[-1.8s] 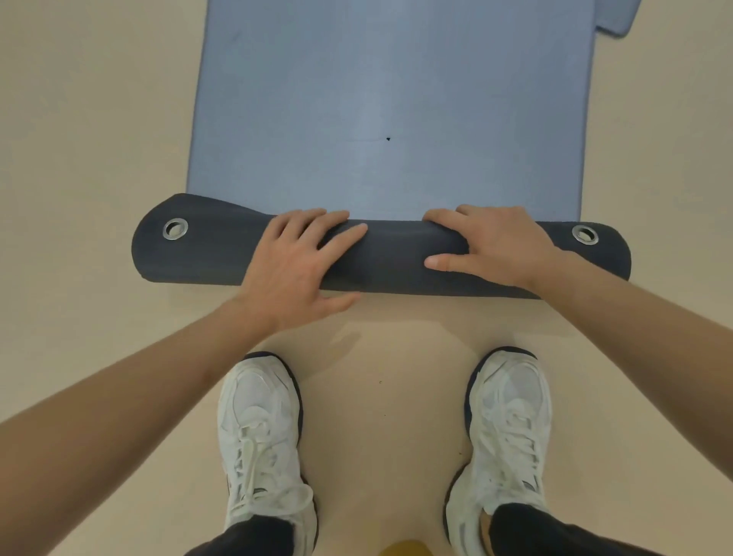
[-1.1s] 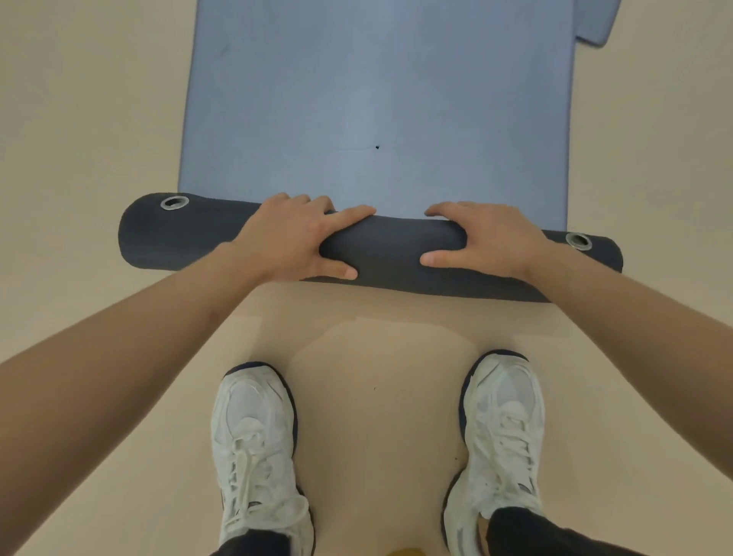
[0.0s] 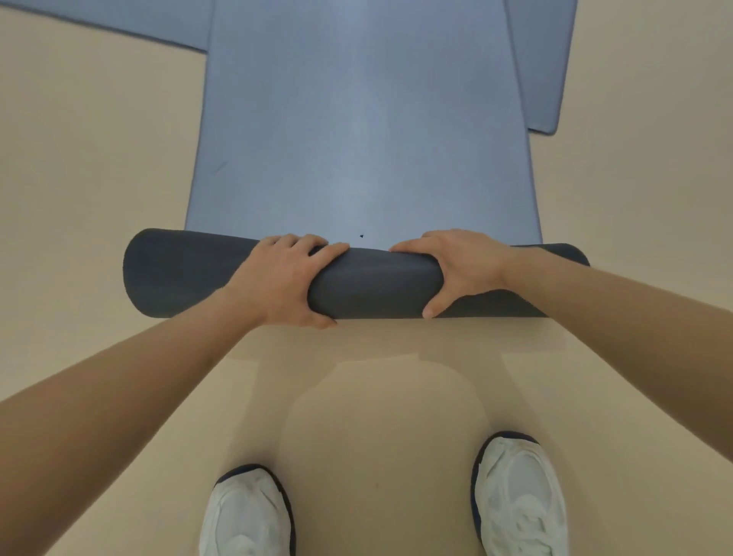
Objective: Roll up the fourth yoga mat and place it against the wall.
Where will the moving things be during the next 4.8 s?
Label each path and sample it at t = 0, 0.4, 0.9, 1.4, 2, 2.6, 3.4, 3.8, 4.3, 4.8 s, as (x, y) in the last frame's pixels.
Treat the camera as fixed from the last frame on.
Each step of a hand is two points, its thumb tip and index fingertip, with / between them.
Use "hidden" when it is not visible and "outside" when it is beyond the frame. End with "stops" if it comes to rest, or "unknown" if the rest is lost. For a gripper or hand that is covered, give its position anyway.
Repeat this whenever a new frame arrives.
blue-gray yoga mat with black underside: (366, 261) (366, 261) (361, 382) (359, 346) (356, 307) (355, 274) (362, 233) (369, 289) (370, 334) (374, 322)
left hand: (335, 323)/(344, 247) (335, 309)/(334, 253) (333, 446)/(334, 372) (331, 388)/(336, 333) (336, 388)/(329, 320) (350, 339)/(334, 255) (342, 296)/(345, 212) (344, 350)/(352, 283) (351, 378)/(365, 301) (374, 398)/(369, 310)
right hand: (421, 316)/(393, 252) (419, 299)/(420, 252) (428, 428)/(417, 362) (405, 417)/(404, 336) (400, 333)/(390, 277) (393, 321)/(394, 257) (414, 282)/(398, 205) (426, 335)/(404, 267) (440, 365)/(414, 319) (428, 331)/(429, 264)

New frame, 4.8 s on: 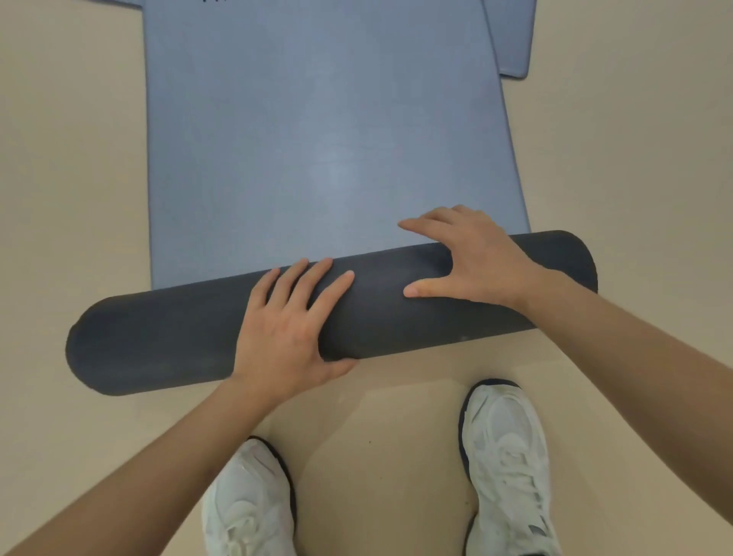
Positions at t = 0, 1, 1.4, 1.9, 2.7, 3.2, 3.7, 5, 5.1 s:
blue-gray yoga mat with black underside: (349, 287) (339, 222) (335, 199) (333, 185) (357, 256) (358, 262) (357, 220) (360, 163) (361, 164)
left hand: (355, 361)/(343, 275) (335, 291)/(321, 212) (330, 245)/(320, 169) (314, 257)/(333, 163) (323, 309)/(360, 225) (379, 319)/(349, 241) (377, 230)/(355, 185) (353, 218)/(344, 138) (353, 220)/(342, 145)
right hand: (403, 291)/(400, 224) (385, 248)/(375, 186) (398, 269)/(390, 177) (407, 240)/(371, 155) (425, 294)/(382, 221) (422, 263)/(407, 224) (402, 273)/(414, 208) (400, 217)/(399, 133) (402, 221)/(399, 140)

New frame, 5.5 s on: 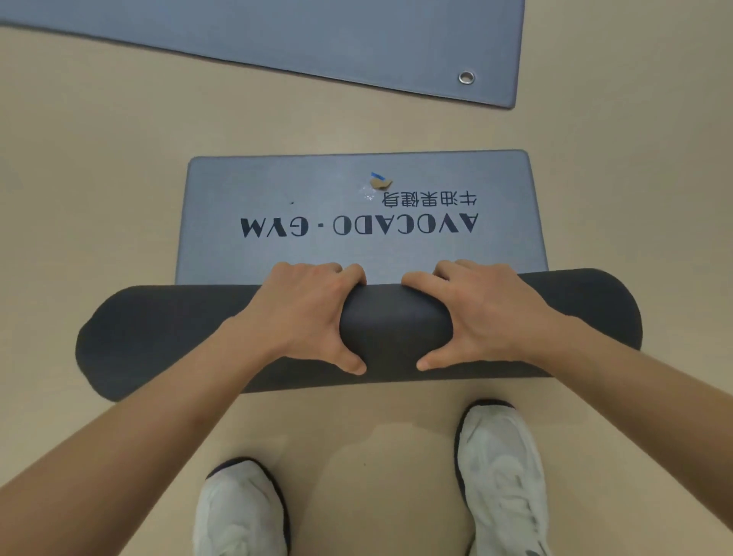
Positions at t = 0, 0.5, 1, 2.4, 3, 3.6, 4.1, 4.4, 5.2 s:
blue-gray yoga mat with black underside: (366, 312) (367, 324) (368, 291) (349, 201) (373, 188) (365, 189) (341, 188) (346, 195) outside
left hand: (364, 371)/(353, 294) (375, 351)/(366, 274) (391, 329)/(368, 255) (281, 217)/(244, 172) (211, 201)/(173, 157) (167, 222)/(140, 233) (202, 275)/(189, 275) (185, 257)/(178, 263) unknown
right hand: (418, 366)/(407, 283) (425, 336)/(411, 280) (421, 296)/(436, 248) (369, 236)/(383, 165) (247, 244)/(239, 167) (246, 232)/(253, 161) (232, 262)/(234, 189) (228, 247)/(247, 205) unknown

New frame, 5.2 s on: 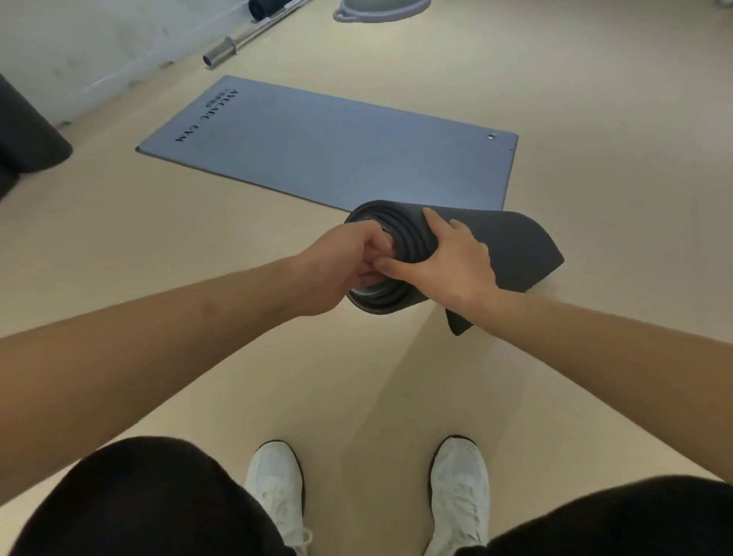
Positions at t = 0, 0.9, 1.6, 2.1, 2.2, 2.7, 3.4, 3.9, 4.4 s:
blue-gray yoga mat with black underside: (458, 252) (458, 266) (394, 321) (381, 319) (359, 306) (116, 157) (47, 2) outside (41, 22)
left hand: (378, 252)/(393, 255) (389, 235)/(399, 211) (384, 96)/(376, 101) (272, 138)/(270, 142) (201, 90)/(215, 103) outside outside outside outside
right hand: (376, 258)/(426, 206) (425, 248)/(426, 205) (452, 125)/(452, 122) (388, 105)/(387, 107) (332, 54)/(334, 61) outside outside outside outside

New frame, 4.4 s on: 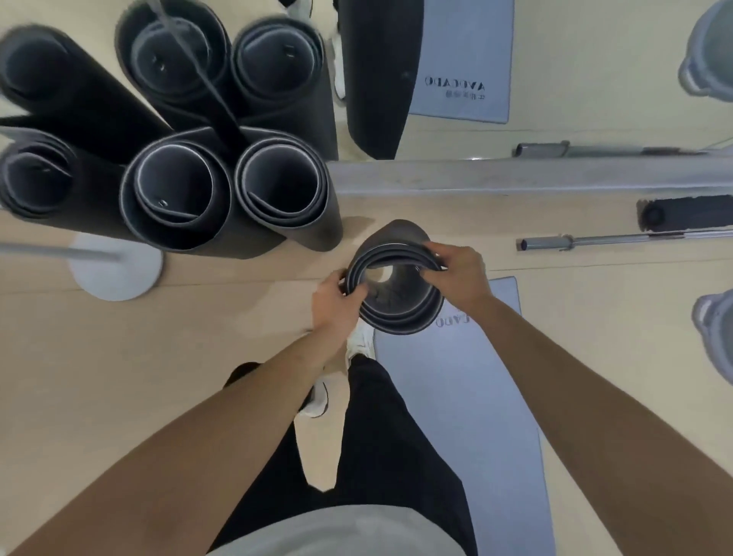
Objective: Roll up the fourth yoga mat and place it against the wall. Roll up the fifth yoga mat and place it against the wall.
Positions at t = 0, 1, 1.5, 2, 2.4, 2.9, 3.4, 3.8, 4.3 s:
blue-gray yoga mat with black underside: (394, 279) (387, 198) (385, 191) (388, 196) (375, 189) stops
blue-gray yoga mat with chipped corner: (475, 430) (475, 430) (475, 430) (475, 430) (475, 430) (475, 430) (475, 430) (439, 373) (441, 387)
left hand: (366, 283)/(361, 276) (366, 205)/(354, 209) (373, 213)/(369, 208) (370, 217)/(365, 215) (372, 283)/(374, 276) (382, 376)/(387, 374) (392, 357)/(391, 353) (385, 324)/(383, 305) (396, 323)/(392, 320)
right hand: (426, 275)/(416, 251) (402, 196)/(419, 172) (406, 217)/(412, 201) (408, 213)/(424, 207) (425, 274)/(432, 271) (425, 424)/(425, 422) (400, 404)/(407, 401) (383, 371)/(400, 369) (376, 359)/(394, 358)

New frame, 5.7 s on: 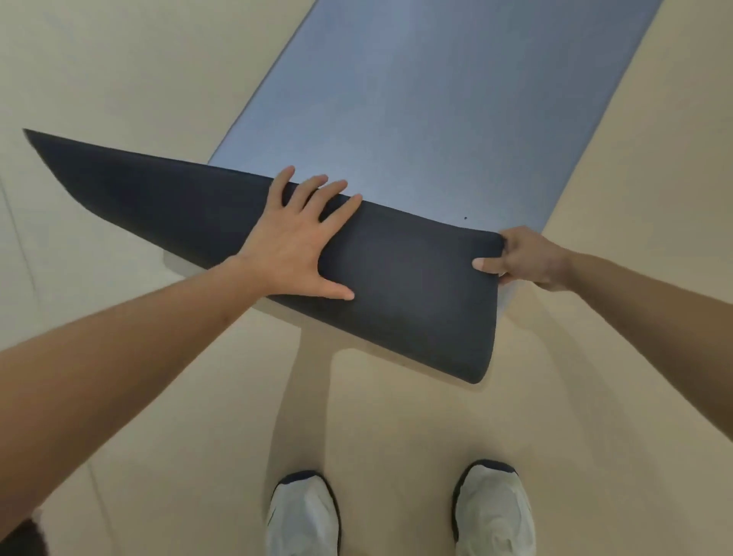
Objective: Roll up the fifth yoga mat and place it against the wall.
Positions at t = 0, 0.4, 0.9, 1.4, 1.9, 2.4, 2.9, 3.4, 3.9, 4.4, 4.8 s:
blue-gray yoga mat with chipped corner: (384, 189) (385, 181) (377, 219) (366, 264) (395, 348) (400, 329) (404, 306) (405, 288) (414, 274) (415, 244) (425, 213)
left hand: (353, 291)/(351, 198) (348, 297)/(362, 203) (334, 337)/(351, 240) (283, 324)/(326, 249) (355, 395)/(358, 343) (375, 353)/(379, 312) (374, 357)/(392, 304) (390, 338)/(418, 276) (404, 304)/(427, 260) (392, 320)/(421, 251) (410, 265)/(440, 197)
right hand: (474, 266)/(469, 252) (457, 260)/(464, 224) (356, 355)/(372, 253) (365, 370)/(374, 305) (456, 412)/(436, 361) (441, 400)/(431, 332) (446, 357)/(430, 293) (458, 331)/(455, 269) (444, 366)/(453, 289) (468, 307)/(460, 245) (466, 280)/(479, 213)

